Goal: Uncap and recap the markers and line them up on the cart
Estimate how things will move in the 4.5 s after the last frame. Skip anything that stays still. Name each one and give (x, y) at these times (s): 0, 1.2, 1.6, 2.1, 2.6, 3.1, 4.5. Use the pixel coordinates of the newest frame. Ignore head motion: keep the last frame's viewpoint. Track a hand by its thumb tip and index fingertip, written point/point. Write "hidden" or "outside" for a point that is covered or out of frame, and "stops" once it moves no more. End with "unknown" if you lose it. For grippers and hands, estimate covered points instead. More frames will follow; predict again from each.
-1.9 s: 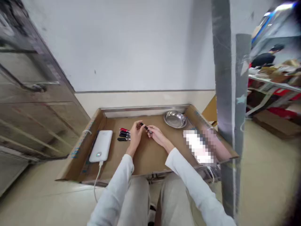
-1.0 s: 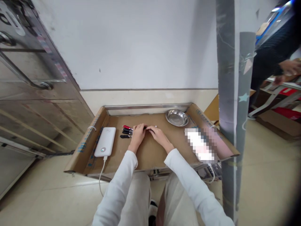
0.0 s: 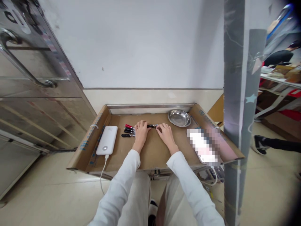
black marker: (128, 136) (154, 131) (155, 130) (155, 130) (152, 129) (153, 128) hidden
black marker: (130, 132) (130, 132) (130, 132) (130, 132) (130, 132) (130, 132) (153, 132)
left hand: (151, 128)/(150, 124) (155, 133)/(155, 130) (153, 129)/(152, 126) (148, 128)/(148, 127) (146, 129)/(149, 129) (150, 132)/(150, 132) (152, 131)/(150, 126)
right hand: (157, 128)/(157, 129) (156, 128)/(153, 130) (158, 129)/(156, 129) (162, 127)/(160, 125) (156, 135)/(155, 131) (157, 131)/(156, 131) (160, 131)/(156, 132)

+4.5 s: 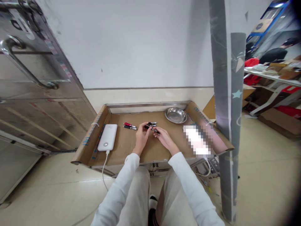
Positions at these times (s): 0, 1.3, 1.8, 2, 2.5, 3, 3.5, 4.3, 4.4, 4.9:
black marker: (130, 127) (130, 127) (130, 128) (129, 129) (149, 134) (150, 131) stops
left hand: (150, 128)/(147, 123) (148, 132)/(150, 132) (136, 132)/(137, 126) (135, 132)/(134, 129) (153, 136)/(153, 134) (147, 131)/(145, 127) (148, 133)/(148, 133) (147, 133)/(148, 132) (146, 132)/(147, 130) (132, 128)/(131, 128)

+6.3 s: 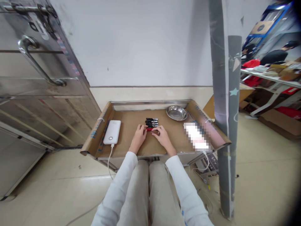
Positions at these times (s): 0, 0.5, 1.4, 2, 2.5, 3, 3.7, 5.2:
red marker: (151, 129) (152, 130) (152, 130) (152, 130) (152, 129) (152, 128) (151, 132) (137, 125)
left hand: (146, 130)/(148, 127) (149, 131)/(149, 131) (139, 127)/(140, 127) (149, 130)/(150, 130) (151, 131)/(151, 131) (149, 128)/(151, 128) (154, 133)/(154, 131) (151, 130)/(152, 130)
right hand: (153, 133)/(152, 131) (156, 130)/(154, 130) (162, 128)/(159, 128) (159, 131)/(155, 132) (156, 130)/(155, 130) (155, 129)/(152, 127) (160, 126)/(159, 125) (156, 129)/(154, 129)

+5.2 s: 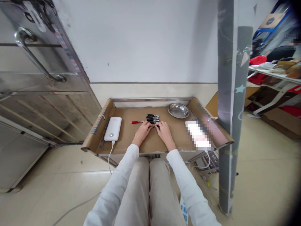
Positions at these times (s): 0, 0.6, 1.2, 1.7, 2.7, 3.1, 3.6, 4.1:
black marker: (153, 122) (154, 123) (151, 126) (140, 123) stops
left hand: (152, 127)/(153, 127) (151, 126)/(155, 122) (153, 126)/(153, 125) (146, 123)/(146, 122) (152, 126)/(154, 126) (153, 126)/(154, 126) (153, 126)/(154, 125) (152, 126)/(155, 119)
right hand: (157, 126)/(155, 126) (157, 125)/(155, 124) (159, 124)/(157, 123) (158, 128)/(155, 116) (157, 126)/(156, 126) (157, 125)/(156, 126) (156, 125)/(154, 124) (158, 124)/(157, 124)

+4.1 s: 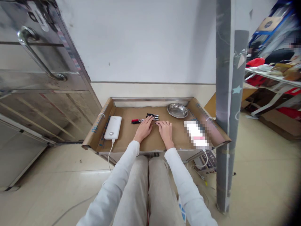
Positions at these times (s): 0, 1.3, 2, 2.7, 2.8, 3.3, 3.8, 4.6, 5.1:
black marker: (153, 117) (153, 117) (153, 117) (153, 117) (153, 117) (152, 117) (151, 125) (136, 125) (137, 125)
black marker: (153, 119) (137, 124) stops
left hand: (152, 125)/(155, 119) (140, 124)/(143, 122) (153, 123)/(154, 121) (154, 122)/(154, 122) (154, 121)/(154, 122) (152, 121)/(156, 116) (153, 126)/(151, 126) (140, 125)/(143, 122) (152, 122)/(154, 121)
right hand: (158, 124)/(156, 123) (155, 123)/(151, 118) (159, 122)/(157, 119) (160, 122)/(159, 122) (160, 122)/(159, 122) (159, 123)/(158, 122) (160, 124)/(158, 124) (154, 121)/(151, 116) (157, 119)/(155, 116)

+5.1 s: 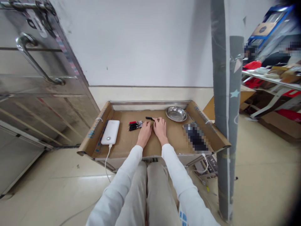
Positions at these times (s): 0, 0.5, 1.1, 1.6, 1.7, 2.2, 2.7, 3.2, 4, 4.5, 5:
black marker: (151, 118) (151, 118) (151, 118) (152, 118) (152, 118) (147, 129) (144, 129) (136, 131) (136, 131) (144, 132) (151, 124)
left hand: (151, 126)/(152, 124) (154, 128)/(156, 127) (153, 127)/(154, 128) (153, 124)/(154, 118) (153, 123)/(155, 119) (147, 130)/(147, 129) (146, 130)/(146, 128) (147, 132)/(149, 132) (149, 134)/(151, 134) (143, 134)/(142, 133) (152, 126)/(149, 120)
right hand: (156, 123)/(154, 120) (161, 127)/(160, 127) (158, 127)/(156, 127) (158, 126)/(157, 125) (157, 127)/(156, 125) (155, 129)/(154, 129) (152, 135)/(151, 122) (156, 135)/(154, 129) (158, 135)/(155, 130) (154, 128)/(151, 128) (156, 124)/(153, 123)

